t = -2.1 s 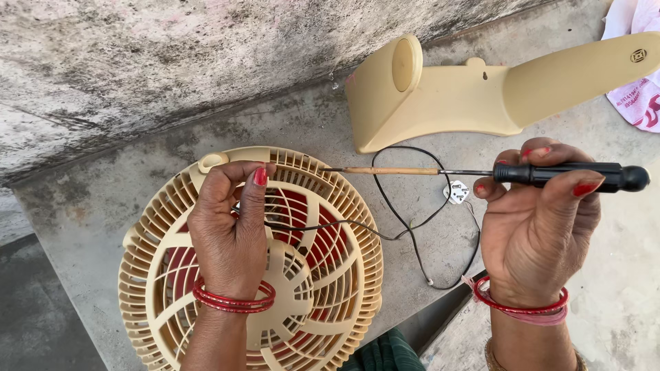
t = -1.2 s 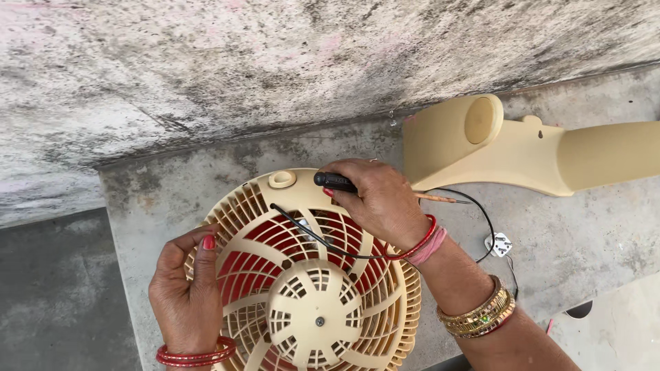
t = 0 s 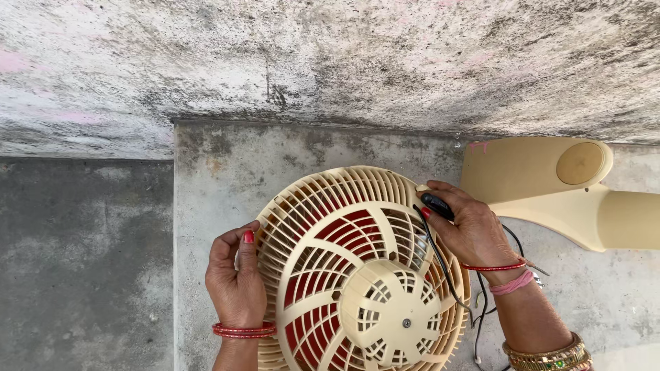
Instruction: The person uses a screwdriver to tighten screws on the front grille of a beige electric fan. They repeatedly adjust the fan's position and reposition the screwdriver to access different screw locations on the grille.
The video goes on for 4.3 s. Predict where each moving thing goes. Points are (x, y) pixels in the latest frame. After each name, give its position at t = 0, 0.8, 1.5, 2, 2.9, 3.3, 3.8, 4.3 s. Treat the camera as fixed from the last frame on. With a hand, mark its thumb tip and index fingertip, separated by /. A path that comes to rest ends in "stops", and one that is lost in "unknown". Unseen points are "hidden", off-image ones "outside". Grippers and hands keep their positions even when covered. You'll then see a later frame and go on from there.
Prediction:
beige fan head with red blades: (359, 278) (360, 283) (348, 281) (343, 286) (341, 285) (345, 283) (343, 281) (340, 286)
long black-handled screwdriver: (472, 229) (500, 259) (404, 164) (373, 160) (367, 178) (381, 189) (378, 178) (380, 179)
left hand: (248, 237)/(254, 233) (278, 204)/(283, 202) (235, 206)/(236, 209) (236, 203)/(246, 205) (264, 199)/(271, 205) (271, 204)/(279, 211) (263, 211)/(270, 215) (263, 212)/(271, 215)
right hand: (426, 214)/(424, 194) (447, 235)/(451, 216) (362, 166)/(357, 156) (333, 169)/(357, 172) (329, 199)/(325, 185) (333, 189)/(334, 176) (327, 193)/(326, 177) (334, 185)/(338, 179)

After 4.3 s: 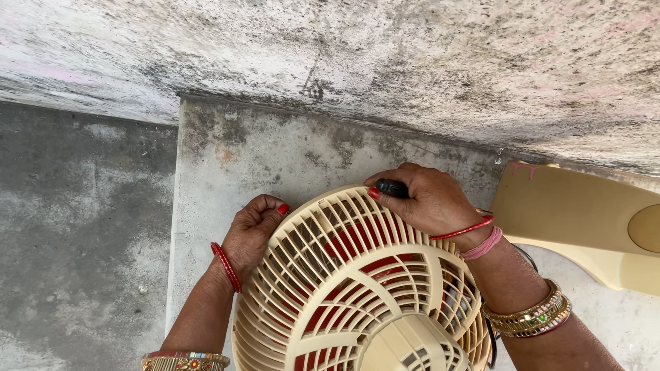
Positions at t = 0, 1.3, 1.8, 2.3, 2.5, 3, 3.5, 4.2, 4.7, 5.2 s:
beige fan head with red blades: (361, 307) (365, 321) (367, 331) (372, 337) (370, 332) stops
long black-handled screwdriver: (425, 198) (424, 213) (437, 229) (402, 216) (398, 209) (396, 207) (385, 186) (356, 192) (350, 196) (377, 196)
left hand: (283, 209)/(291, 213) (295, 221)/(300, 224) (302, 221)/(301, 220) (306, 224)/(306, 218) (307, 217)/(309, 215) (308, 215)/(309, 214) (313, 215)/(315, 219) (307, 212)/(314, 221) (306, 214)/(312, 220) (326, 223)/(319, 228)
right hand: (372, 197)/(374, 187) (375, 218)/(369, 208) (385, 227)/(384, 215) (360, 222)/(351, 219) (357, 215)/(351, 216) (353, 211)/(352, 215) (347, 204)/(342, 198) (315, 221)/(318, 203) (319, 217)/(316, 206) (340, 212)/(337, 208)

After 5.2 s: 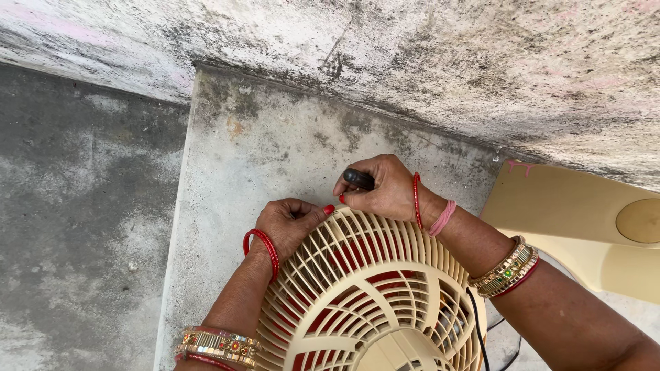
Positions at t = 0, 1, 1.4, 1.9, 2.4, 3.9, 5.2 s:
long black-handled screwdriver: (382, 188) (374, 193) (364, 186) (360, 183) (364, 180) (372, 188) (533, 316)
left hand: (329, 211)/(320, 217) (324, 207)/(319, 214) (323, 207)/(318, 214) (324, 206)/(318, 213) (320, 204)/(315, 214) (316, 203)/(315, 212) (325, 210)/(320, 217)
right hand: (345, 201)/(341, 197) (341, 220)/(335, 212) (336, 220)/(329, 212) (335, 219)/(328, 211) (335, 219)/(326, 211) (330, 218)/(330, 208) (627, 352)/(566, 337)

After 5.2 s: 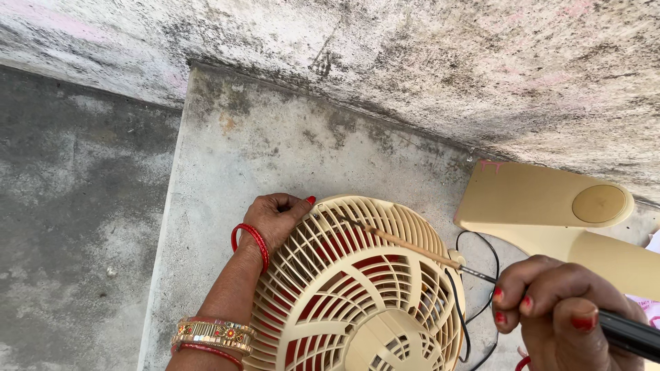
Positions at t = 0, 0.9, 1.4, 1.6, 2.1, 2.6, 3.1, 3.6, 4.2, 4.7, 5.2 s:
long black-handled screwdriver: (503, 283) (488, 309) (475, 310) (465, 308) (451, 302) (441, 302) (436, 296) (432, 297) (433, 291) (431, 285) (430, 285)
right hand: (580, 303)/(532, 302) (515, 324)/(517, 318) (501, 322)/(503, 314) (488, 322)/(491, 313) (473, 319)/(480, 315) (455, 318)/(466, 310) (455, 312)/(464, 310) (449, 309)/(455, 306) (453, 309)/(459, 306) (452, 301)/(464, 290) (447, 318)/(457, 307)

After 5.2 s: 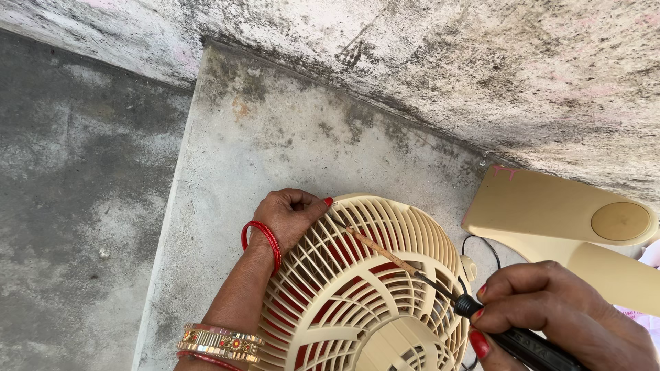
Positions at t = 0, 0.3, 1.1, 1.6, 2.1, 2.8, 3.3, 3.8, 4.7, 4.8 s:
beige fan head with red blades: (363, 303) (363, 302) (362, 302) (365, 303) (365, 302) (363, 299) (367, 311) outside outside outside
long black-handled screwdriver: (457, 300) (456, 302) (454, 293) (457, 284) (441, 288) (439, 279) (459, 282) (474, 310) (424, 288) (431, 267)
left hand: (328, 205)/(320, 210) (329, 205)/(320, 211) (328, 205)/(320, 211) (328, 206)/(320, 210) (326, 205)/(320, 209) (323, 204)/(314, 204) (314, 213)/(310, 192) (453, 314)/(468, 261) (394, 294)/(406, 252) (407, 270)/(420, 231)
right hand: (475, 336)/(487, 325) (472, 330)/(485, 322) (489, 334)/(515, 312) (515, 337)/(534, 318) (537, 349)/(533, 328) (511, 344)/(525, 329) (496, 316)/(502, 306) (481, 321)/(487, 301) (429, 315)/(443, 300) (430, 286)/(441, 275)

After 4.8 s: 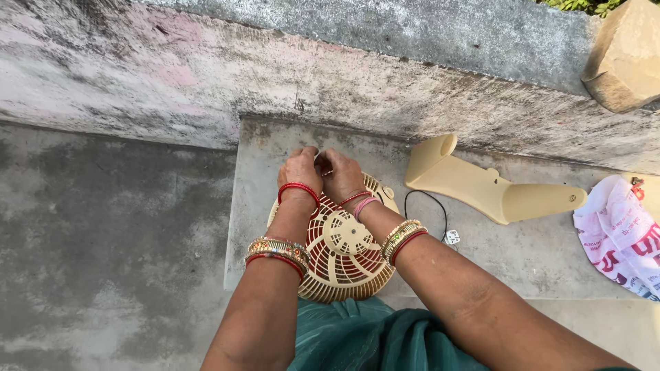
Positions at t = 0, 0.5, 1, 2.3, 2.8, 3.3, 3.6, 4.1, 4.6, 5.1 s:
beige fan head with red blades: (332, 235) (323, 227) (326, 229) (342, 225) (348, 226) stops
long black-handled screwdriver: (320, 162) (317, 159) (312, 159) (321, 154) (325, 156) (322, 155) (322, 154) (326, 148) stops
left hand: (313, 167)/(315, 151) (311, 162)/(311, 154) (312, 160)/(309, 155) (324, 157)/(325, 149) (325, 155)/(330, 146) (323, 157)/(328, 149) (322, 154)/(328, 146) (325, 148)/(332, 141) (328, 152)/(326, 146) (330, 152)/(329, 147)
right hand: (318, 167)/(319, 160) (313, 161)/(317, 151) (313, 159)/(310, 147) (321, 160)/(317, 148) (323, 160)/(319, 147) (324, 159)/(319, 148) (324, 158)/(320, 149) (326, 154)/(323, 140) (327, 153)/(322, 145) (329, 155)/(324, 146)

